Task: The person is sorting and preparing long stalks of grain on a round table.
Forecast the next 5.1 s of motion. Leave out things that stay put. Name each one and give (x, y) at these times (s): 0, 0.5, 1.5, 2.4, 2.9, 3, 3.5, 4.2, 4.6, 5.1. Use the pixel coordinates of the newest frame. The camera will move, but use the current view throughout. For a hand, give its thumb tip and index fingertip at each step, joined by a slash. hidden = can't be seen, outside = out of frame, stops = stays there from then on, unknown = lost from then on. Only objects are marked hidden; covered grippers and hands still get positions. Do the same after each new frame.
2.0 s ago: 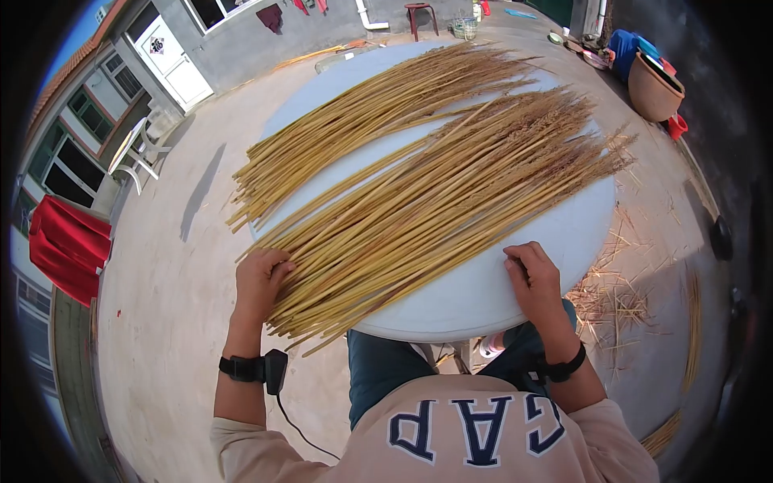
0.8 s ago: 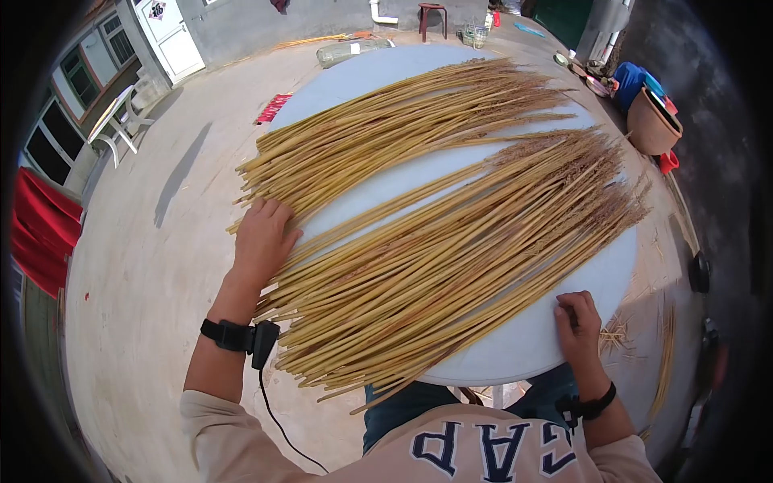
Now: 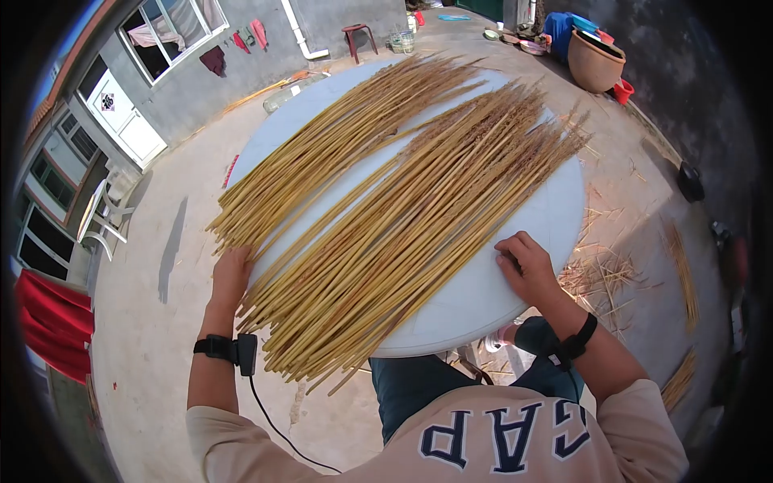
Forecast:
small bunch of grain stalks: hidden (318, 166) (563, 149) (542, 184) (548, 161) (543, 158) (401, 179) hidden hidden hidden
slender yellow grain stalk: hidden hidden (574, 150) (547, 183) (578, 161) (583, 168) (577, 181) stops
left hand: (248, 264)/(247, 251) (230, 252)/(230, 247) (499, 273)/(504, 270) (499, 292)/(507, 272) (496, 294)/(504, 271) (489, 295)/(495, 270) (292, 323)/(304, 295) (432, 322)/(432, 303) (495, 286)/(493, 288) (492, 282)/(491, 285)
right hand: (503, 259)/(502, 251) (504, 260)/(504, 253) (540, 242)/(517, 243) (518, 244)/(509, 253) (525, 241)/(515, 248) (531, 239)/(518, 243) (535, 237)/(524, 244) (527, 242)/(519, 253) (530, 242)/(521, 253) (503, 278)/(498, 270)

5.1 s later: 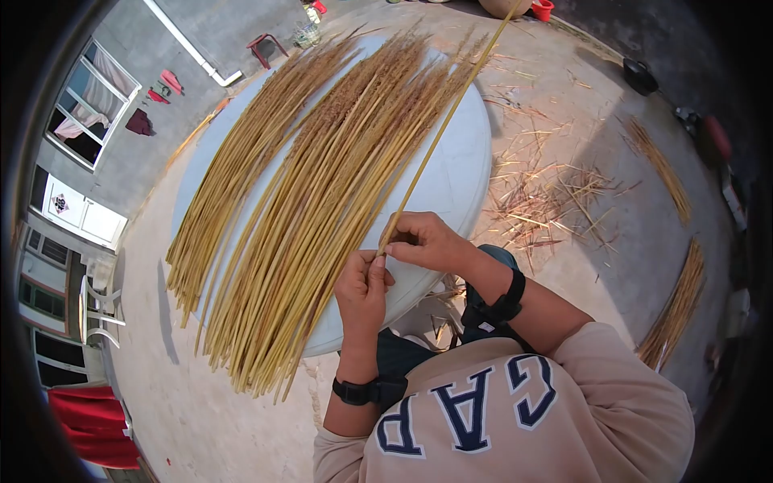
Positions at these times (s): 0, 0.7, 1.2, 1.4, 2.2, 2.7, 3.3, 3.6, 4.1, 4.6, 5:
slender yellow grain stalk: (447, 118) (381, 112) (440, 117) (396, 110) (415, 121) (404, 95) (385, 105) (392, 111) (390, 101) (372, 106) (373, 124)
left hand: (380, 257)/(384, 260) (360, 261)/(367, 264) (382, 267)/(378, 262) (384, 269)/(383, 269) (381, 273)/(381, 283) (389, 267)/(388, 279) (383, 272)/(386, 281) (382, 271)/(385, 279) (387, 276)/(391, 281) (396, 279)/(396, 276) (393, 278)/(398, 282)
right hand: (391, 249)/(384, 242) (408, 227)/(403, 227) (387, 232)/(384, 239) (383, 241)/(385, 248) (393, 222)/(394, 239) (388, 242)/(389, 249) (386, 245)/(394, 251) (388, 245)/(393, 253) (391, 237)/(386, 245) (390, 249)/(387, 255) (390, 245)/(387, 255)

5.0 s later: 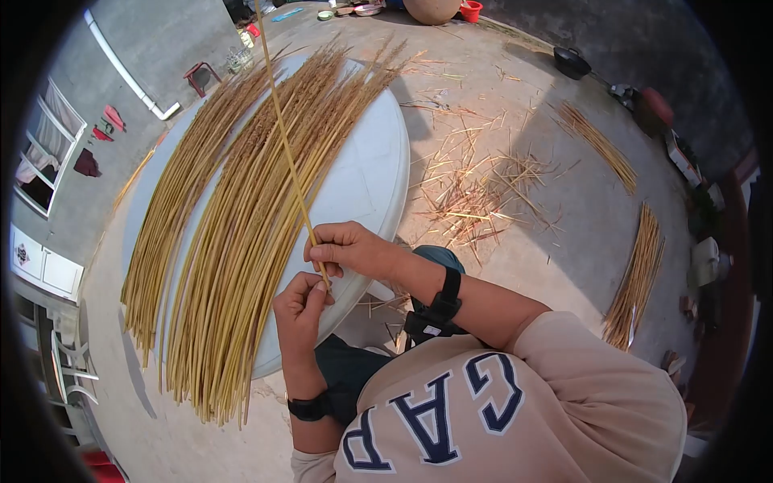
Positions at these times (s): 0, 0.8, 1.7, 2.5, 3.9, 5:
slender yellow grain stalk: (284, 139) (302, 153) (331, 127) (244, 144) hidden hidden
left hand: (322, 285)/(328, 288) (320, 284)/(321, 288) (317, 277)/(320, 278) (249, 323)/(260, 332) (148, 356)/(145, 353) (136, 370)/(140, 372)
right hand: (312, 253)/(312, 263) (313, 249)/(311, 258) (321, 229)/(311, 236) (305, 245)/(302, 259) (299, 258)/(304, 267) (303, 263)/(305, 266)

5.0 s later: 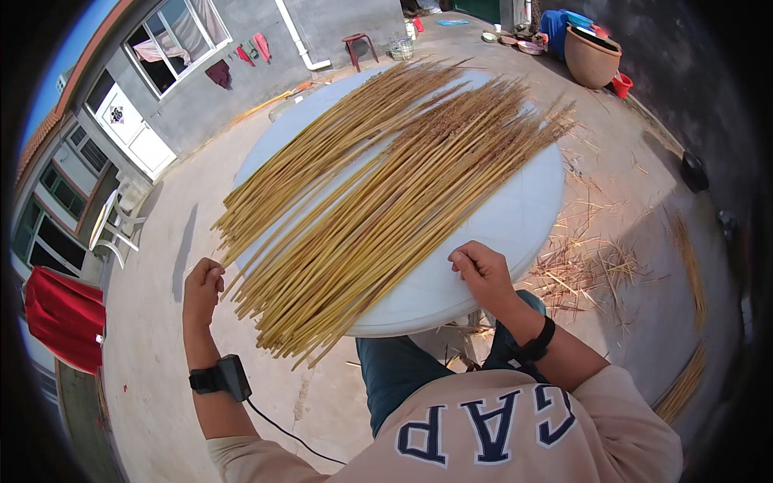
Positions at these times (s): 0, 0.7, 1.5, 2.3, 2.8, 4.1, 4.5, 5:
thick yellow grain stalk: (316, 175) (502, 172) (540, 173) (565, 178) (556, 129) (457, 127) (576, 131) (543, 139)
short stalk tip with seed head: hidden (476, 83) (517, 89) (566, 72) (468, 22) (177, 103) (289, 63) hidden
left hand: (218, 267)/(221, 270) (411, 290)/(416, 291) (462, 281)/(458, 282) (454, 289)/(455, 282) (425, 206)/(398, 173) (224, 77)/(243, 67) (273, 115)/(261, 102) (380, 193)/(376, 190)
right hand: (459, 258)/(457, 261) (473, 249)/(459, 252) (481, 239)/(474, 257) (495, 252)/(480, 271) (497, 341)/(498, 339) (492, 374)/(504, 364) (503, 338)/(505, 336) (498, 338)/(500, 339)

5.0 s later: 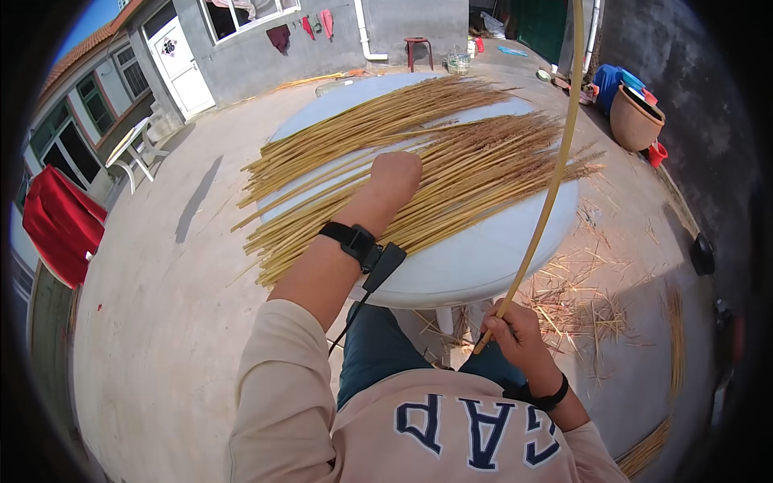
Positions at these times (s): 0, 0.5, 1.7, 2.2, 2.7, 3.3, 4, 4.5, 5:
thick yellow grain stalk: (563, 157) (578, 160) (586, 203) (598, 205) (576, 211) (375, 161) hidden hidden hidden
left hand: (413, 175)/(409, 171) (464, 203)/(461, 194) (488, 306)/(480, 302) (488, 341)/(485, 329) (481, 308)/(473, 292) (285, 261)/(285, 267) (253, 256)/(244, 242) (223, 250)/(241, 240) (237, 227)/(231, 215)
right hand: (488, 322)/(490, 325) (508, 292)/(500, 296) (541, 252)/(515, 262) (553, 258)/(532, 269) (505, 267)/(482, 271) (486, 238)/(479, 241) (483, 245)/(480, 246) stops

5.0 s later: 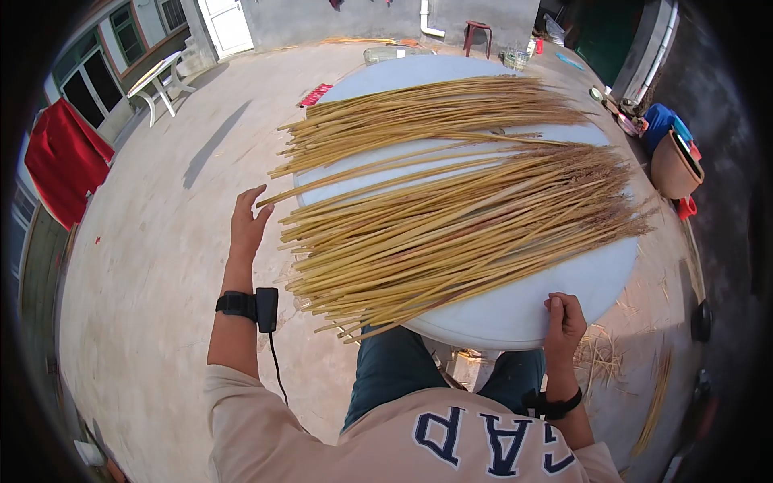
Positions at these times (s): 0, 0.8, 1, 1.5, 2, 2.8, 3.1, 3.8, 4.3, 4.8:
long yellow grain stalk: (362, 170) (400, 155) (398, 159) (403, 166) hidden hidden hidden hidden hidden hidden
thin yellow grain stalk: (386, 182) (386, 182) (408, 167) (408, 170) hidden hidden hidden hidden hidden hidden
left hand: (267, 204)/(260, 188) (254, 209)/(259, 218) (246, 211)/(252, 217) (263, 209)/(268, 213) (298, 200)/(305, 181) (423, 140)/(422, 133) (417, 119)/(413, 115) (412, 152)/(407, 141) (413, 143)/(406, 138) (417, 139)/(413, 129)

